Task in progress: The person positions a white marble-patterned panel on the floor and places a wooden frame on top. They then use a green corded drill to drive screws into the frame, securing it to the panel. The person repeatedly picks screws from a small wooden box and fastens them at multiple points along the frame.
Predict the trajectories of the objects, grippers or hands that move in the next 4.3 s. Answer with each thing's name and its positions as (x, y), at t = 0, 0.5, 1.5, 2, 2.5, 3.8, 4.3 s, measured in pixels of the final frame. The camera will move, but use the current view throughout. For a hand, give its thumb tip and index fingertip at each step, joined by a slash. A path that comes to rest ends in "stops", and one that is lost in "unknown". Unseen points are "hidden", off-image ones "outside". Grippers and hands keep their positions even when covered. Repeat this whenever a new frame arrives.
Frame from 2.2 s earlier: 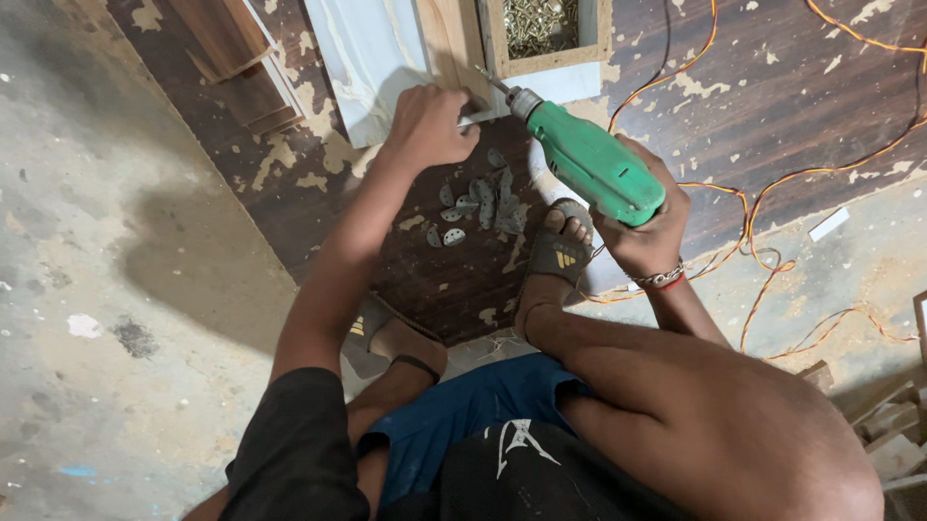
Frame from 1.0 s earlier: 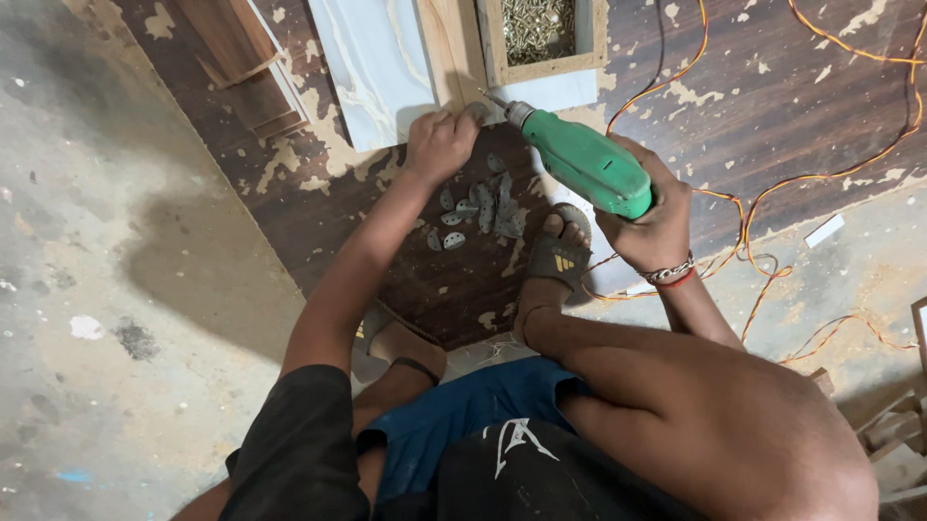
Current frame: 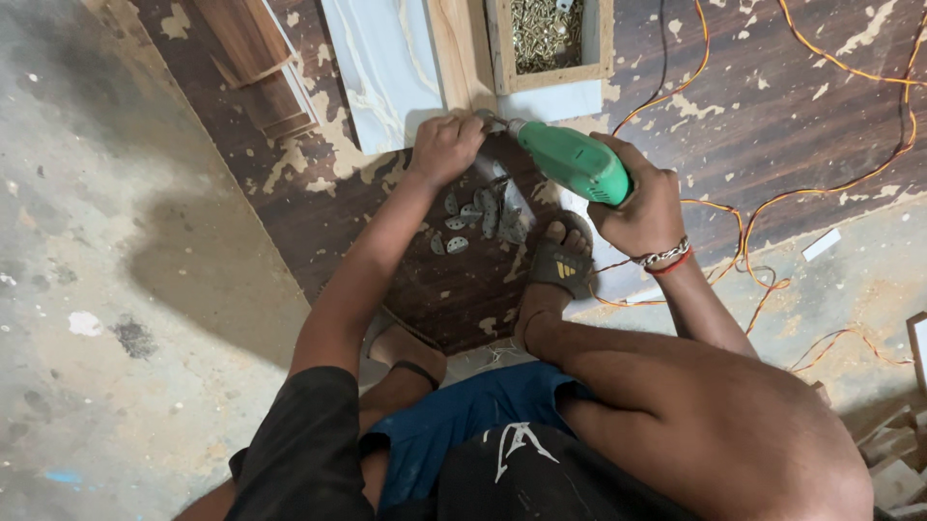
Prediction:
green corded drill: (577, 162) (571, 159) (544, 126) (528, 132) (540, 128) (578, 160) (580, 160)
left hand: (481, 129)/(476, 125) (482, 129)/(475, 128) (473, 138)/(476, 131) (476, 134)/(478, 126) (485, 126)/(483, 122) (459, 82)/(470, 72) (462, 69)/(475, 77)
right hand: (599, 196)/(595, 137) (597, 194)/(592, 135) (566, 165)/(569, 99) (551, 154)/(534, 89) (571, 152)/(546, 90) (580, 194)/(608, 141) (583, 191)/(608, 139)

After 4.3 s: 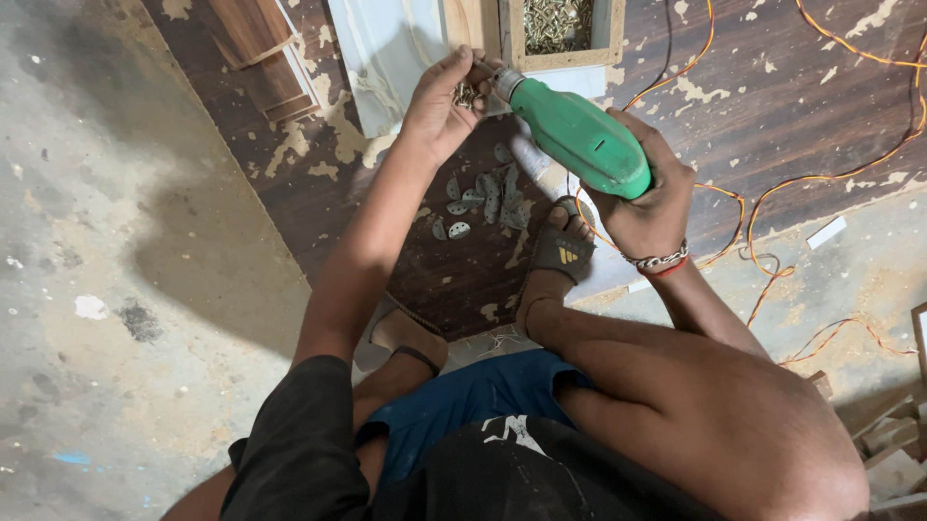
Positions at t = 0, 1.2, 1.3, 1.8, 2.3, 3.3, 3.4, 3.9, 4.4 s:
green corded drill: (582, 139) (557, 135) (557, 134) (559, 134) (563, 133) (522, 119) (523, 114) (516, 117) (521, 123)
left hand: (465, 49)/(478, 57) (485, 118)/(469, 124) (482, 117)/(468, 123) (474, 116)/(466, 123) (477, 115)/(469, 120) (486, 115)/(477, 115) (484, 113)/(476, 113) (482, 115)/(475, 109) (484, 101)/(483, 102)
right hand: (585, 170)/(611, 117) (569, 166)/(576, 107) (569, 165)/(575, 107) (571, 163)/(577, 105) (574, 166)/(582, 106) (557, 155)/(546, 88) (557, 156)/(543, 88) (542, 129)/(545, 87) (561, 142)/(529, 86)

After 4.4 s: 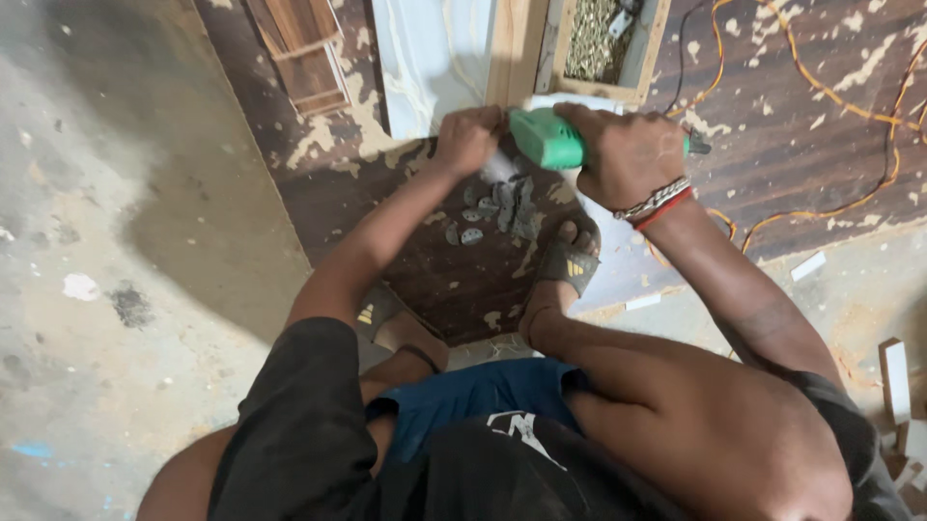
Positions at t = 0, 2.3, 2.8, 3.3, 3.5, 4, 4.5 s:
green corded drill: (550, 139) (591, 148) (584, 165) (589, 157) (592, 160) (587, 165) (585, 172)
light wooden strip: (516, 52) hidden (537, 44) (501, 28) (489, 22) (497, 54) (547, 75)
left hand: (504, 118)/(502, 119) outside (478, 3)/outside unknown
right hand: (585, 160)/(562, 105) (611, 167)/(600, 129) (608, 182)/(597, 150) (618, 179)/(604, 140) (620, 183)/(607, 144) (618, 185)/(612, 157) (612, 200)/(607, 156)

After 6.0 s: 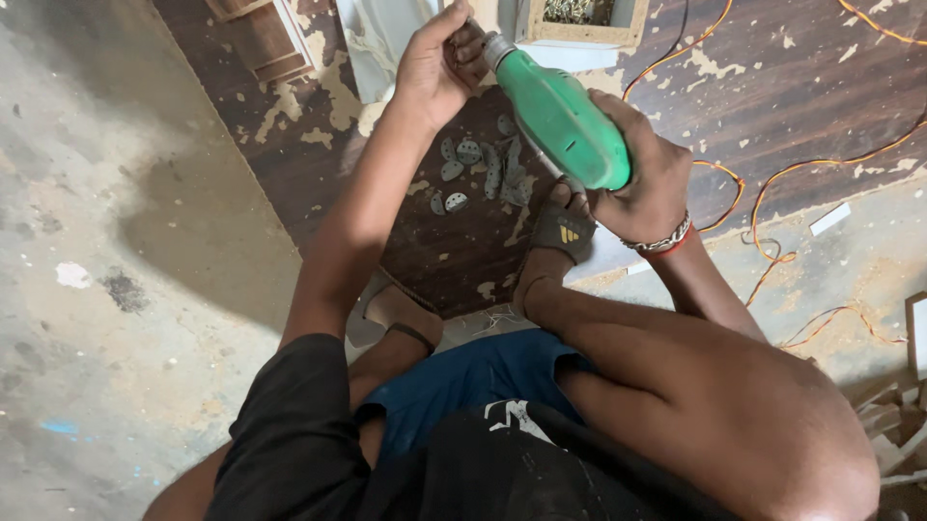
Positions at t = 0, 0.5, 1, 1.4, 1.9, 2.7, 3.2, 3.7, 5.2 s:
green corded drill: (563, 119) (603, 103) (601, 107) (614, 102) (609, 105) (594, 109) (588, 111) (577, 122) (547, 98)
half-round metal bracket: (505, 124) (507, 123) (509, 122) (481, 74) stops
handful of brass screws: (461, 55) (475, 131) hidden hidden hidden hidden hidden hidden hidden
left hand: (459, 7)/(454, 30) (495, 106)/(510, 105) (519, 121)/(502, 123) (457, 91)/(471, 72) (476, 93)/(466, 79) (474, 88)/(470, 82) (476, 87)/(470, 84) (478, 94)/(467, 89) (482, 92)/(467, 89)
right hand: (577, 165)/(603, 97) (593, 147)/(641, 84) (593, 150)/(640, 88) (604, 146)/(653, 90) (599, 149)/(646, 94) (593, 150)/(632, 95) (592, 149)/(623, 92) (589, 149)/(601, 89) (574, 125)/(568, 68)

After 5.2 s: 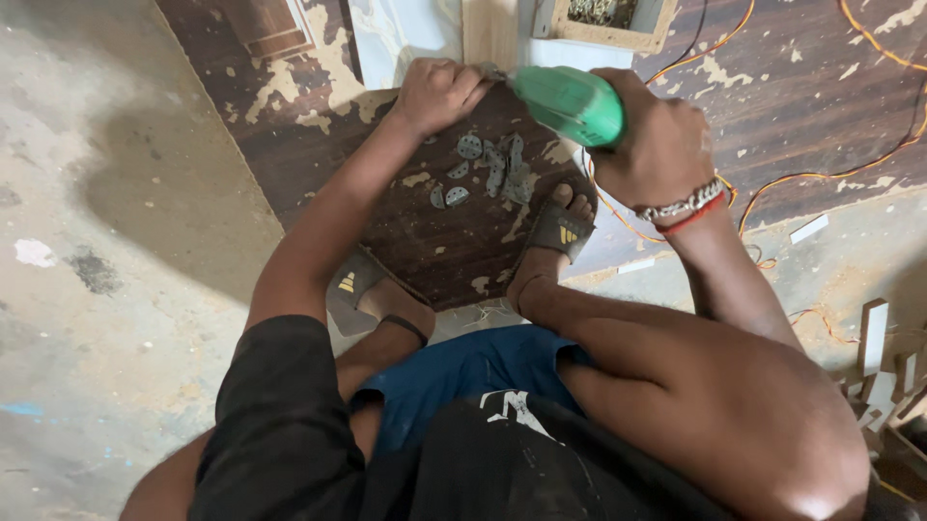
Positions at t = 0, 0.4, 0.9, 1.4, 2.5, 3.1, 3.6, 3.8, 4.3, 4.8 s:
green corded drill: (569, 104) (573, 93) (542, 110) (542, 106) (563, 98) (616, 86) (617, 96) (606, 102) stops
handful of brass screws: hidden hidden hidden hidden hidden hidden (429, 42) (459, 47) stops
left hand: (489, 82)/(473, 78) (489, 84)/(474, 82) (487, 79)/(477, 85) (478, 83)/(480, 75) (498, 80)/(481, 71) (486, 78)/(475, 72) (432, 10)/(442, 16) (454, 16)/(474, 13) (467, 7)/(475, 22) (473, 20)/(484, 13)
right hand: (594, 133)/(594, 75) (603, 121)/(597, 61) (553, 173)/(573, 79) (568, 101)/(556, 40) (600, 123)/(572, 62) (639, 122)/(647, 68) (616, 146)/(650, 81) (607, 149)/(639, 81) (605, 153)/(641, 87) (607, 151)/(645, 88)

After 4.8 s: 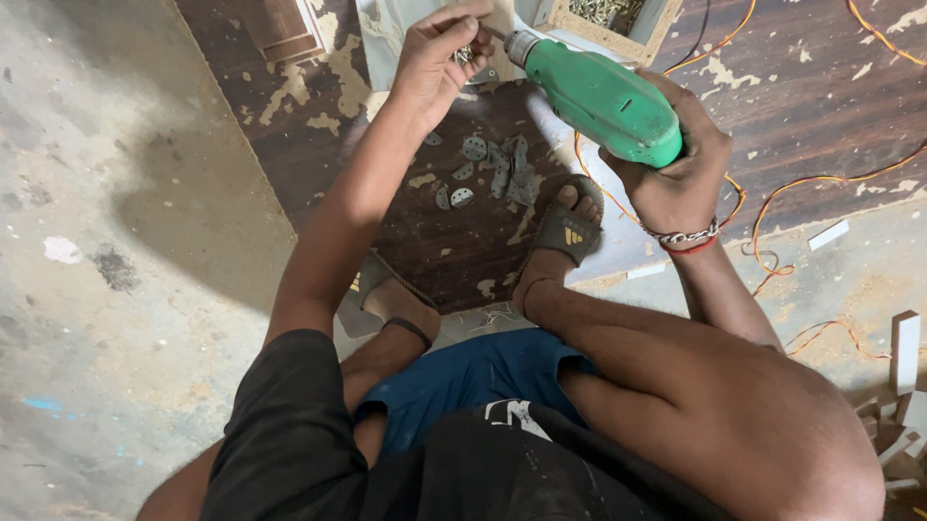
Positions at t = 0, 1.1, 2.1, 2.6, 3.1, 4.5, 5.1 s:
green corded drill: (604, 100) (608, 91) (563, 102) (562, 103) (563, 102) (520, 88) (511, 86)
left hand: (472, 23)/(483, 17) (486, 86)/(478, 74) (497, 96)/(466, 96) (492, 93)/(467, 92) stops
right hand: (601, 145)/(636, 80) (600, 143)/(643, 70) (577, 136)/(585, 68) (576, 134)/(583, 67) (576, 132)/(584, 69) (555, 136)/(538, 50) (528, 134)/(542, 49)

